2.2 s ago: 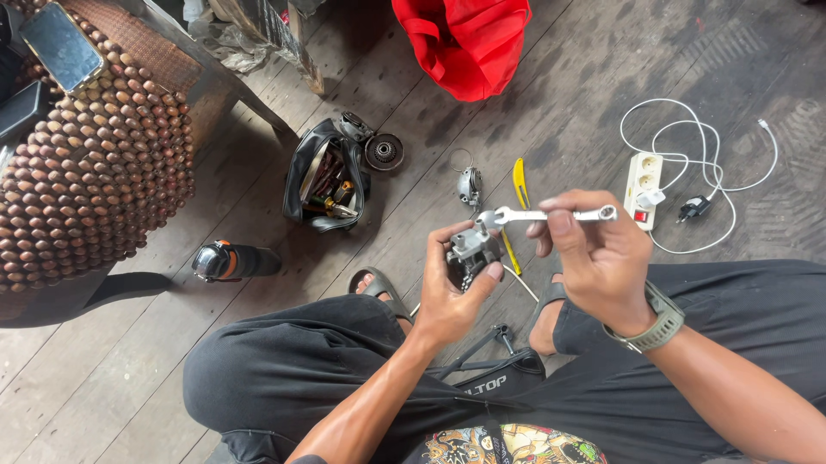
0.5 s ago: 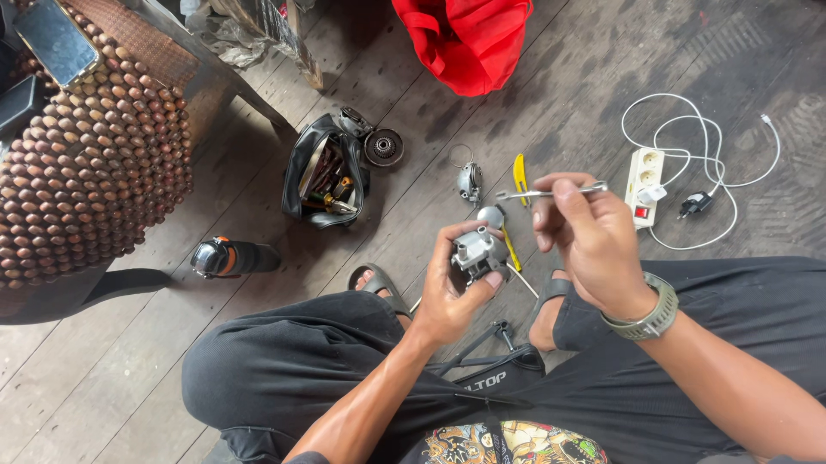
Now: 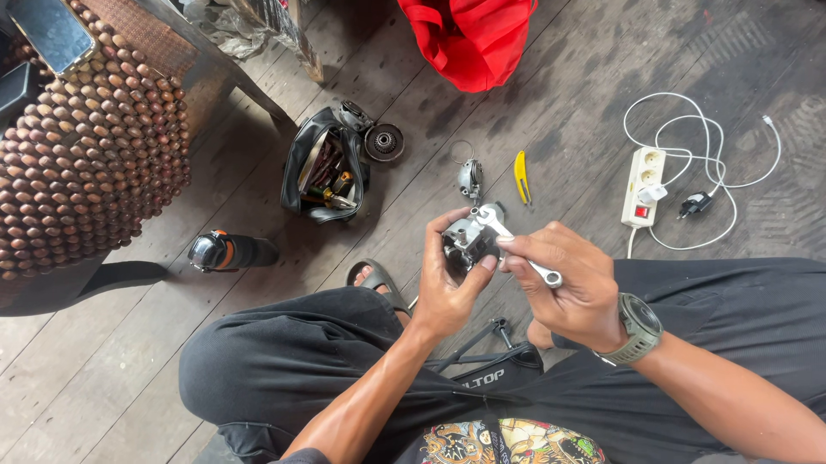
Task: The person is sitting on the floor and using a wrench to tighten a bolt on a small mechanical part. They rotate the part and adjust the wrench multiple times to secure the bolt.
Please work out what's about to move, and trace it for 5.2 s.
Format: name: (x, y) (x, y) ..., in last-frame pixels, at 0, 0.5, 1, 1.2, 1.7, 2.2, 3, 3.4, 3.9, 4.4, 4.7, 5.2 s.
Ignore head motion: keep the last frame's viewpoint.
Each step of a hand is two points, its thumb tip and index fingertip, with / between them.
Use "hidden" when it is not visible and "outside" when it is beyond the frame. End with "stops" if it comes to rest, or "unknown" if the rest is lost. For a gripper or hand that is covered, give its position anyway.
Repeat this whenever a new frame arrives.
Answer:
silver combination wrench: (519, 247) (524, 228) (546, 215) (525, 241) (506, 253) (555, 195) (502, 260) (537, 202) (524, 247) (501, 253) (526, 233) (557, 196)
right hand: (510, 256)/(502, 242) (529, 233)/(509, 220) (550, 211)/(528, 206) (522, 244)/(509, 232) (496, 260)/(483, 243) (564, 186)/(539, 193) (492, 274)/(481, 255) (548, 194)/(529, 194) (515, 249)/(511, 240) (497, 270)/(483, 251) (519, 233)/(512, 219) (570, 184)/(547, 191)

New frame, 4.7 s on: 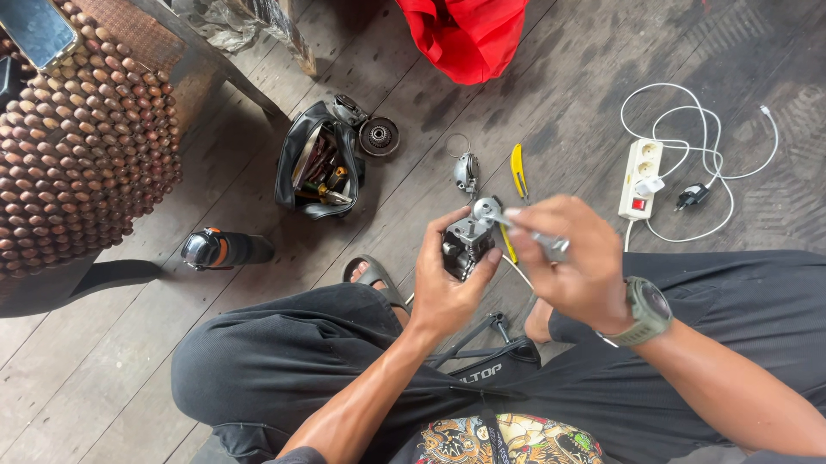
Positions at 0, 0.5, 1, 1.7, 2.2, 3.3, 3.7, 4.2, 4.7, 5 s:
silver combination wrench: (521, 228) (553, 190) (504, 242) (529, 192) (520, 231) (531, 221) (506, 240) (528, 191) (536, 221) (508, 240)
left hand: (500, 257)/(468, 211) (483, 255)/(464, 217) (494, 254)/(452, 215) (488, 258)/(470, 216) (494, 254)/(458, 214) (491, 248)/(454, 211) (496, 255)/(451, 219) (498, 254)/(471, 214) (488, 248)/(454, 211) (491, 247)/(450, 211)
right hand: (514, 228)/(507, 214) (566, 177)/(542, 185) (495, 248)/(489, 236) (542, 180)/(519, 187) (511, 238)/(509, 226) (525, 220)/(519, 211) (497, 241)/(490, 231) (541, 179)/(523, 185) (530, 220)/(525, 214) (497, 239)/(492, 232)

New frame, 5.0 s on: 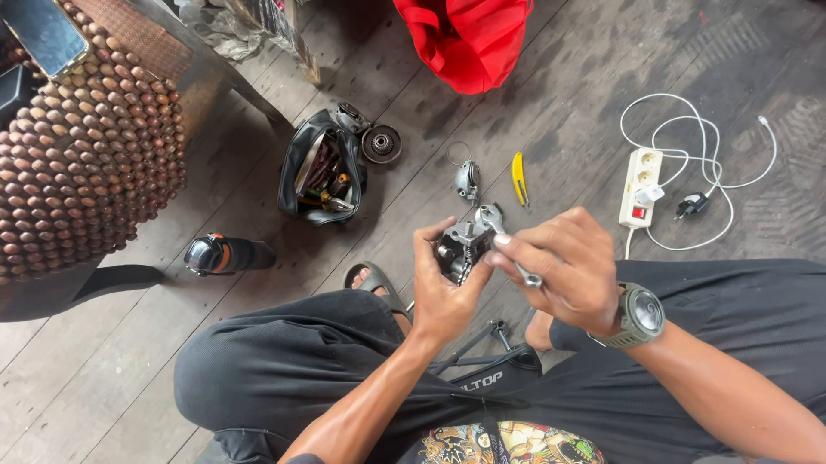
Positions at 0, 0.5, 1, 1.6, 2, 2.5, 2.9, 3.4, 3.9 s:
silver combination wrench: (511, 250) (530, 200) (541, 227) (524, 241) (562, 187) (539, 225) (519, 246) (565, 182) (528, 247)
left hand: (494, 257)/(454, 220) (498, 262)/(470, 220) (488, 257)/(459, 220) (502, 260)/(467, 219) (500, 268)/(478, 223) (488, 257)/(462, 216) (499, 259)/(464, 218) (495, 264)/(479, 219) (500, 260)/(465, 217)
right hand: (500, 249)/(495, 242) (542, 191)/(523, 194) (535, 225)/(530, 219) (518, 239)/(507, 224) (575, 173)/(549, 182) (538, 224)/(525, 218) (507, 249)/(505, 237) (573, 177)/(546, 184) (515, 245)/(510, 236)

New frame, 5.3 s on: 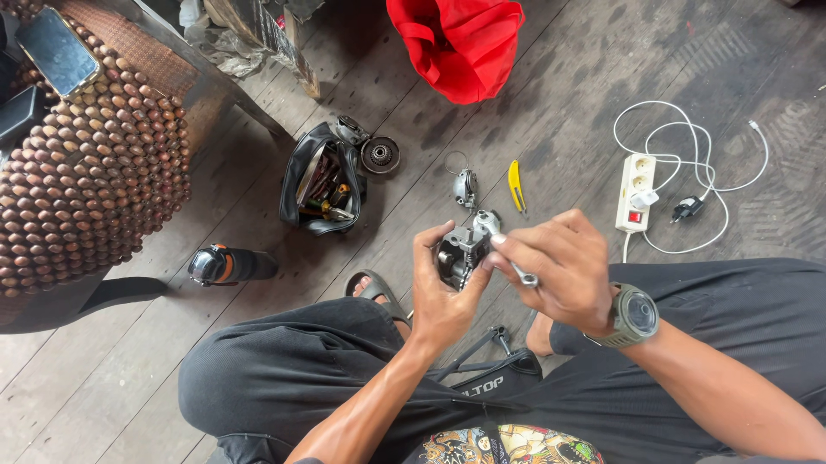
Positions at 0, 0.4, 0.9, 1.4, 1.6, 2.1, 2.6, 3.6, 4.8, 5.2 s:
silver combination wrench: (506, 253) (534, 196) (516, 249) (536, 215) (547, 204) (513, 253) (507, 256) (520, 247) (546, 209) (543, 215)
left hand: (493, 263)/(453, 224) (489, 268)/(472, 224) (489, 268)/(455, 230) (494, 272)/(465, 225) (486, 272)/(470, 225) (489, 265)/(454, 226) (495, 267)/(453, 229) (494, 267)/(455, 231) (488, 270)/(463, 223) (479, 261)/(454, 222)
right hand: (498, 251)/(491, 242) (543, 185)/(523, 192) (506, 252)/(502, 243) (546, 210)/(524, 209) (557, 199)/(535, 203) (502, 255)/(497, 244) (500, 255)/(493, 244) (508, 248)/(506, 237) (544, 200)/(531, 201) (534, 219)/(529, 204)

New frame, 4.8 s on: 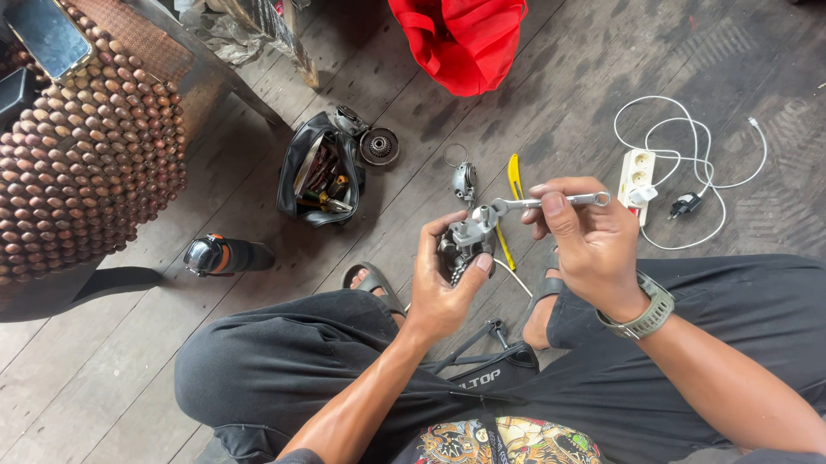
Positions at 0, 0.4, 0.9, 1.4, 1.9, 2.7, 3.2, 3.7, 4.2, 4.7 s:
silver combination wrench: (550, 201) (547, 207) (514, 247) (534, 214) (551, 208) (501, 256) (498, 253) (536, 201) (558, 188) (560, 194)
right hand: (549, 192)/(534, 193) (538, 211)/(533, 196) (508, 246)/(501, 236) (529, 216)/(522, 201) (539, 210)/(536, 199) (502, 262)/(486, 247) (500, 256)/(483, 244) (541, 204)/(520, 198) (555, 187)/(543, 186) (560, 193)/(545, 187)

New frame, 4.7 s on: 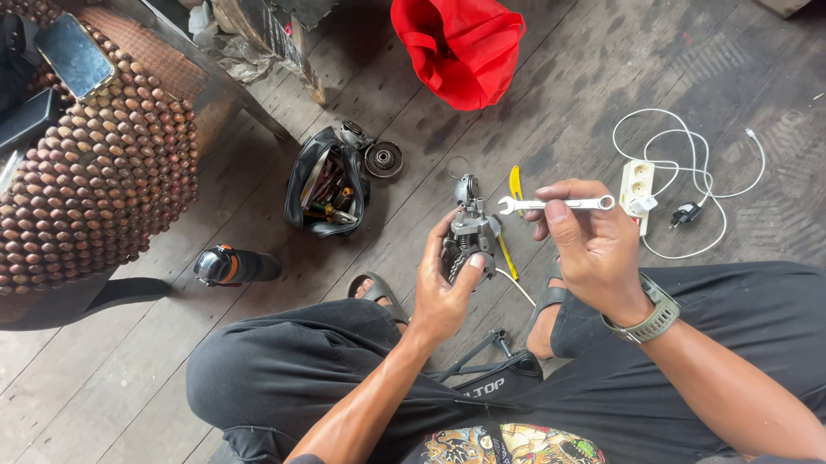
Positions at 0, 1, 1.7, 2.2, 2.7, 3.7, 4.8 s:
silver combination wrench: (555, 204) (514, 237) (520, 242) (508, 277) (503, 278) (505, 249) (496, 279)
left hand: (482, 261)/(462, 213) (477, 257)/(457, 234) (478, 257)/(451, 240) (479, 252)/(446, 236) (478, 253)/(442, 239) (436, 230)/(448, 243) (450, 239)/(446, 261)
right hand: (555, 202)/(541, 197) (494, 253)/(490, 219) (493, 260)/(487, 212) (465, 288)/(482, 236) (468, 286)/(484, 247) (471, 270)/(492, 228) (461, 291)/(489, 252)

